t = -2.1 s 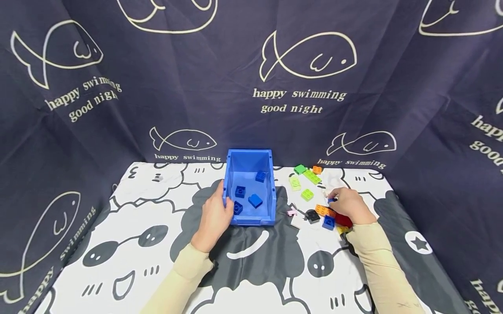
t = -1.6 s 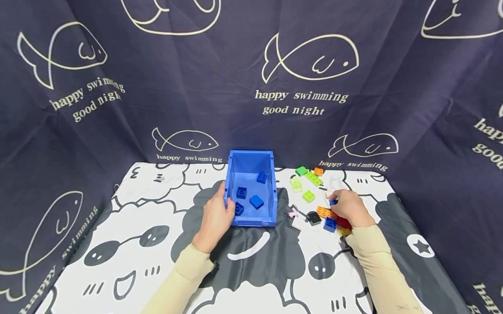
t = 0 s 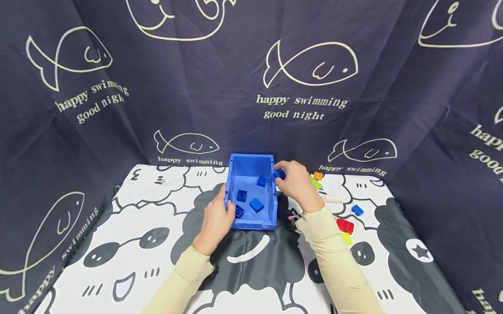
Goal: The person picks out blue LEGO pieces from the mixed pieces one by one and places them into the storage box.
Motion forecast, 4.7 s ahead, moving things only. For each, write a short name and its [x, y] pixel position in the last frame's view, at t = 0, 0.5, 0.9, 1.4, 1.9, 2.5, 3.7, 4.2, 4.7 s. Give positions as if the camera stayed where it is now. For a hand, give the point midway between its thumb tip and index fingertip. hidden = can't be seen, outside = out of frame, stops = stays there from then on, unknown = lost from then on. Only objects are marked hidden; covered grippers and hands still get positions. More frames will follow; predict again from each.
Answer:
blue square LEGO brick: [280, 174] [255, 187] [248, 195] [248, 202] [248, 209] stops
right hand: [282, 174] [256, 188] [249, 197] [250, 198] [251, 195] [301, 176] [364, 199] [361, 211] [362, 211]

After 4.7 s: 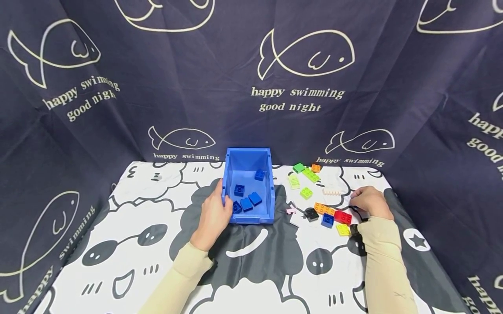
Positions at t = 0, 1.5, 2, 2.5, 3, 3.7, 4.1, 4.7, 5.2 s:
small bright blue LEGO brick: hidden [310, 161] [267, 165] [249, 174] [247, 184] [248, 178] stops
right hand: [360, 203] [313, 160] [268, 166] [251, 177] [251, 179] [254, 175] [284, 164] [334, 188] [330, 213]

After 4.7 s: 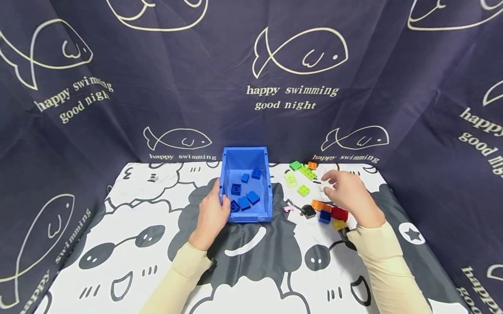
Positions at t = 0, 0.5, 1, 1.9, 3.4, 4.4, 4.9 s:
dark blue square LEGO brick: [325, 217] [325, 217] [323, 213] [323, 210] [286, 159] [245, 182] [245, 182]
right hand: [330, 185] [327, 209] [325, 216] [326, 216] [286, 158] [257, 170] [257, 171]

